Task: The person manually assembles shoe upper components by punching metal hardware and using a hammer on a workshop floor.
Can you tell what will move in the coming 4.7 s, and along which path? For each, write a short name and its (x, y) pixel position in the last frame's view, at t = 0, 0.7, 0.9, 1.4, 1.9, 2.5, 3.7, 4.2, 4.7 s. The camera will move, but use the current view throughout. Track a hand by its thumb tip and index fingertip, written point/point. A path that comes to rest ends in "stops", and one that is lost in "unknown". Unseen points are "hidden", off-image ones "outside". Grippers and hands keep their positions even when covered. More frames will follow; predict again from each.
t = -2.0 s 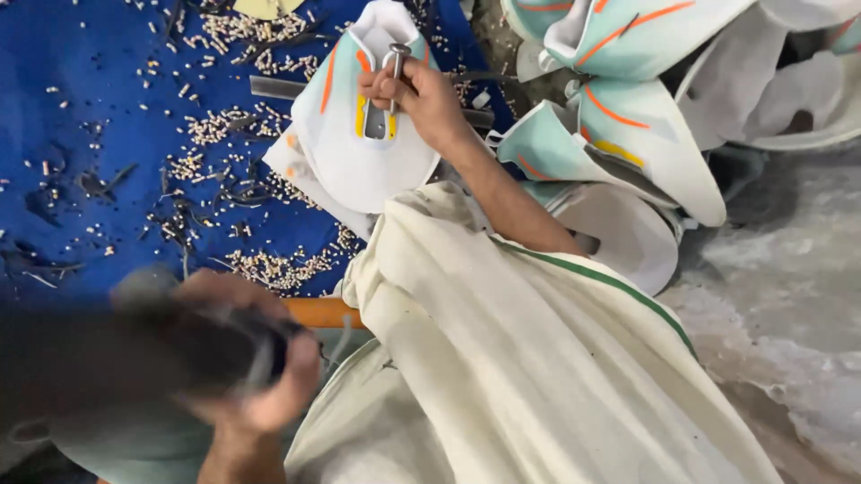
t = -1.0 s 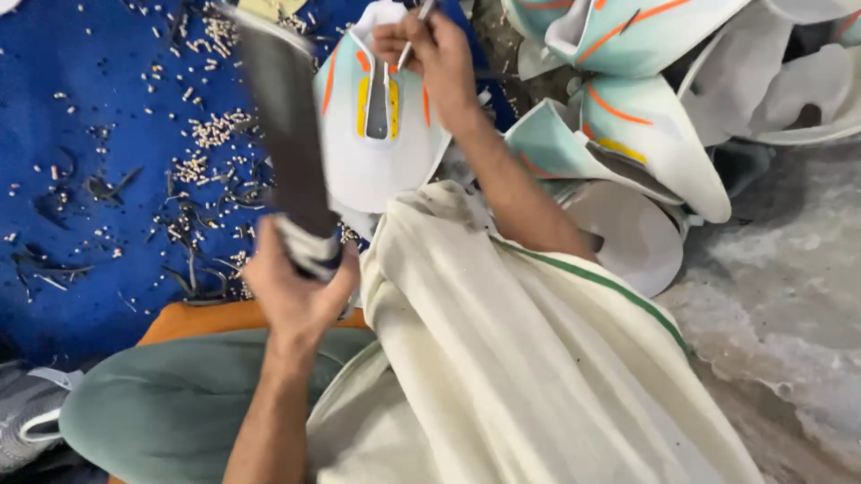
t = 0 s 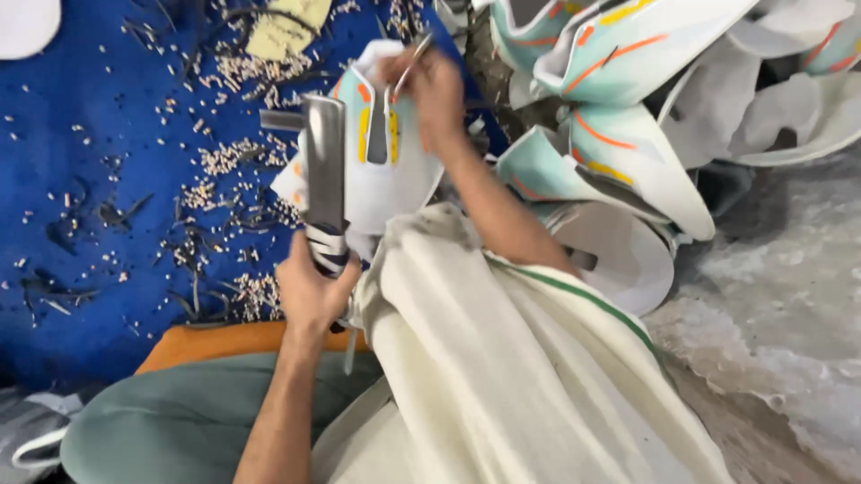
flat metal striking bar with wrapped handle: (324, 188) (335, 196) (286, 207) (234, 373) (236, 371) (333, 183) (303, 176) (304, 224) (308, 333)
metal hole punch: (410, 67) (416, 71) (410, 77) (353, 145) (360, 129) hidden (383, 50) (407, 55) (417, 40)
left hand: (354, 251)/(326, 237) (357, 255)/(325, 235) (333, 274)/(292, 267) (344, 293)/(301, 279) (334, 274)/(286, 256) (348, 250)/(310, 218) (341, 248)/(303, 219) (331, 284)/(305, 275) (344, 163)/(295, 132)
right hand: (411, 58)/(400, 68) (420, 54)/(407, 61) (396, 70)/(393, 73) (355, 149)/(339, 143) (355, 130)/(353, 133) (351, 126)/(346, 115) (380, 36)/(370, 51) (389, 54)/(380, 66) outside

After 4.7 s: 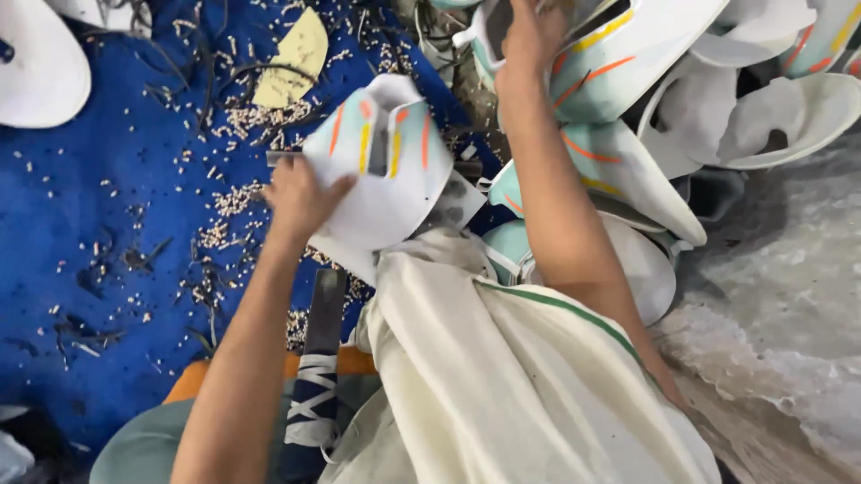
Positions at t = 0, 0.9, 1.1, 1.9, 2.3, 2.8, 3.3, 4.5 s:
flat metal striking bar with wrapped handle: (318, 360) (318, 360) (318, 360) (332, 296) (294, 284) (335, 228) (173, 414) (233, 381)
metal hole punch: (407, 63) (425, 29) (417, 54) (391, 130) (385, 141) (409, 122) (395, 120) (387, 105)
white and mint shoe upper: hidden (347, 37) (368, 153) (373, 164) stops
left hand: (348, 183)/(300, 158) (305, 62)/(308, 34) (321, 211)/(348, 182) (353, 342)/(305, 300) (331, 346)/(275, 297) (361, 281)/(335, 273) (324, 392)/(285, 366) (344, 276)/(298, 261)
right hand: outside/(523, 9) (412, 59)/(400, 10) (426, 162)/(400, 127) (381, 137)/(380, 135) (380, 149)/(372, 145) (403, 129)/(399, 131) (383, 125)/(386, 132) (375, 103)/(378, 111)

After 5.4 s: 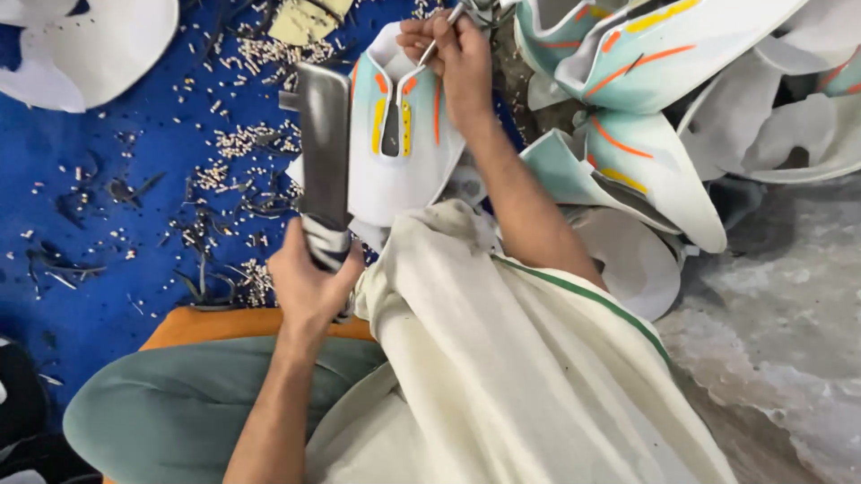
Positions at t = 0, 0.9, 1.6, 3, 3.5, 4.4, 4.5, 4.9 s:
flat metal striking bar with wrapped handle: (324, 168) (220, 205) (217, 277) (329, 176) (324, 175) (245, 335) (220, 338) (282, 329)
metal hole punch: (440, 36) (383, 106) (385, 97) (400, 71) (397, 66) (452, 83) (462, 66) (443, 120)
white and mint shoe upper: (394, 145) (394, 145) (394, 145) (394, 145) (394, 145) (394, 145) (394, 145) (335, 109)
left hand: (359, 245)/(328, 224) (316, 287)/(275, 274) (310, 295)/(256, 270) (355, 233)/(325, 220) (355, 226)/(321, 207) (290, 319)/(251, 312) (277, 286)/(234, 261) (286, 115)/(234, 88)
right hand: (441, 26)/(428, 38) (377, 105)/(364, 98) (375, 87)/(373, 97) (385, 66)/(378, 71) (388, 57)/(382, 52) (463, 52)/(454, 44) (454, 60)/(449, 44) (429, 118)/(428, 99)

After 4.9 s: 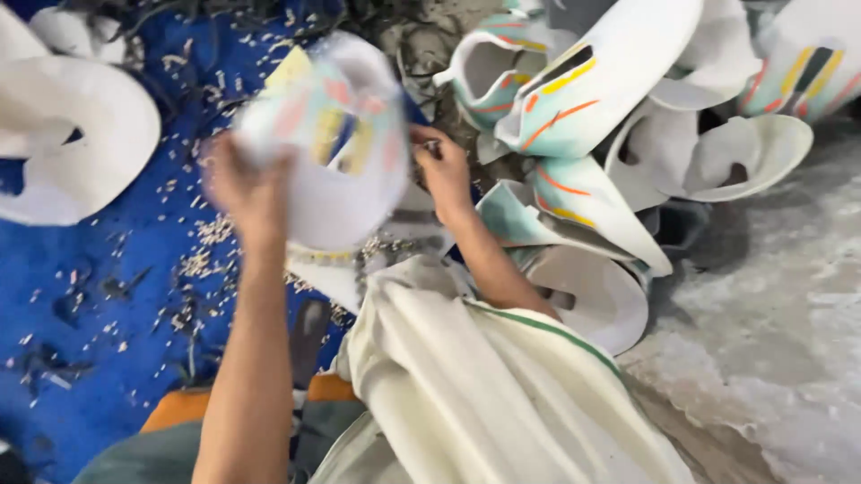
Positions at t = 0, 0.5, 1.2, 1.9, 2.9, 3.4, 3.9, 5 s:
flat metal striking bar with wrapped handle: (304, 370) (304, 370) (304, 370) (304, 370) (323, 287) (318, 282) (351, 222) (280, 327)
metal hole punch: (430, 147) (514, 73) (440, 161) hidden (416, 138) (400, 151) (407, 152) (401, 128)
white and mint shoe upper: (330, 145) outside hidden hidden hidden hidden hidden hidden
white and mint shoe upper: (592, 78) outside (335, 200) (374, 159) (380, 170) stops
left hand: (284, 154)/(235, 134) (294, 232)/(299, 221) (302, 195)/(302, 178) (358, 229)/(371, 200) (351, 324)/(331, 276) (338, 362)/(293, 305) (372, 285)/(341, 265) (364, 279)/(333, 268)
right hand: (417, 146)/(415, 128) (476, 74)/(488, 64) (408, 179)/(414, 144) (445, 195)/(415, 161) (412, 154)/(405, 141) (393, 157)/(388, 156) (403, 163)/(393, 155) (392, 136)/(392, 137)

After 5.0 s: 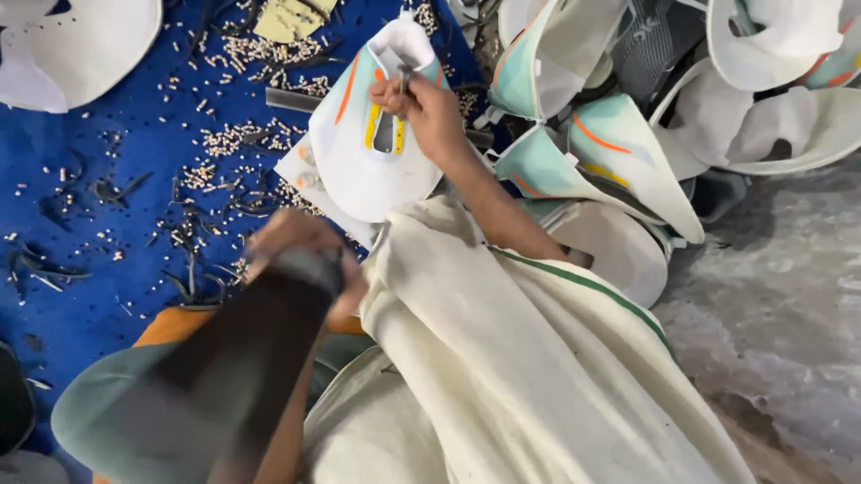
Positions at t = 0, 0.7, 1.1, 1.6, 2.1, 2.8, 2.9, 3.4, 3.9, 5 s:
flat metal striking bar with wrapped handle: (235, 363) (329, 188) (185, 352) (226, 223) (310, 208) (294, 280) (328, 193) (329, 181) (320, 193) (322, 157)
metal hole punch: (402, 89) (405, 81) (403, 56) (422, 58) (453, 51) (358, 131) (367, 115) (367, 108) (366, 101) (370, 71)
left hand: (353, 265)/(316, 250) (358, 239)/(326, 223) (348, 229)/(302, 213) (338, 275)/(284, 238) (341, 264)/(305, 249) (341, 276)/(301, 264) (346, 254)/(312, 249) (343, 249)/(308, 236) (342, 235)/(314, 228) (343, 217)/(310, 203)
right hand: (392, 97)/(391, 98) (401, 73)/(396, 77) (393, 53)/(391, 58) (420, 40)/(409, 50) (445, 36)/(432, 46) (354, 134)/(350, 127) (360, 126)/(355, 120) (359, 115)/(356, 108) (362, 95)/(361, 94) (372, 57)/(367, 55)

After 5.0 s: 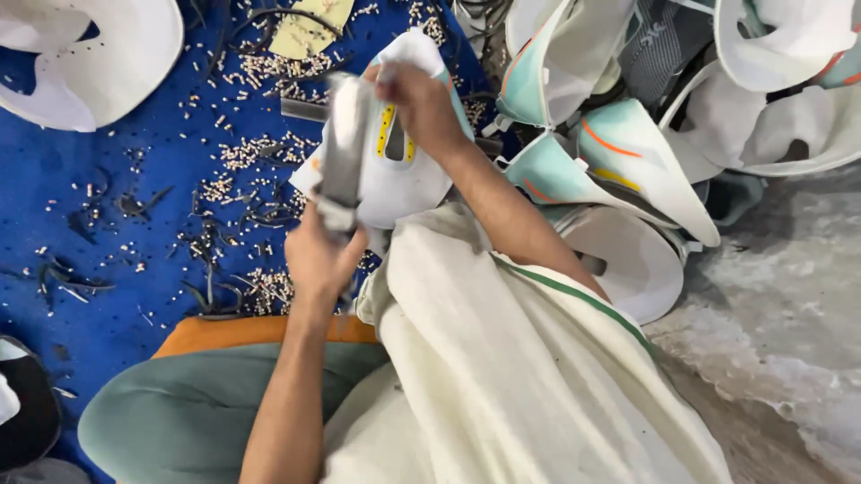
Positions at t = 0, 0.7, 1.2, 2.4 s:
flat metal striking bar with wrapped handle: (342, 168) (337, 222) (319, 295) hidden
metal hole punch: (385, 83) (436, 85) (463, 85) hidden
white and mint shoe upper: (397, 151) (397, 151) (389, 124) hidden
left hand: (362, 224)/(331, 211) (355, 275)/(321, 266) (352, 141)/(307, 118) (398, 233)/(378, 187)
right hand: (386, 70)/(381, 68) (439, 66)/(430, 68) (451, 84)/(448, 73) (443, 137)/(463, 111)

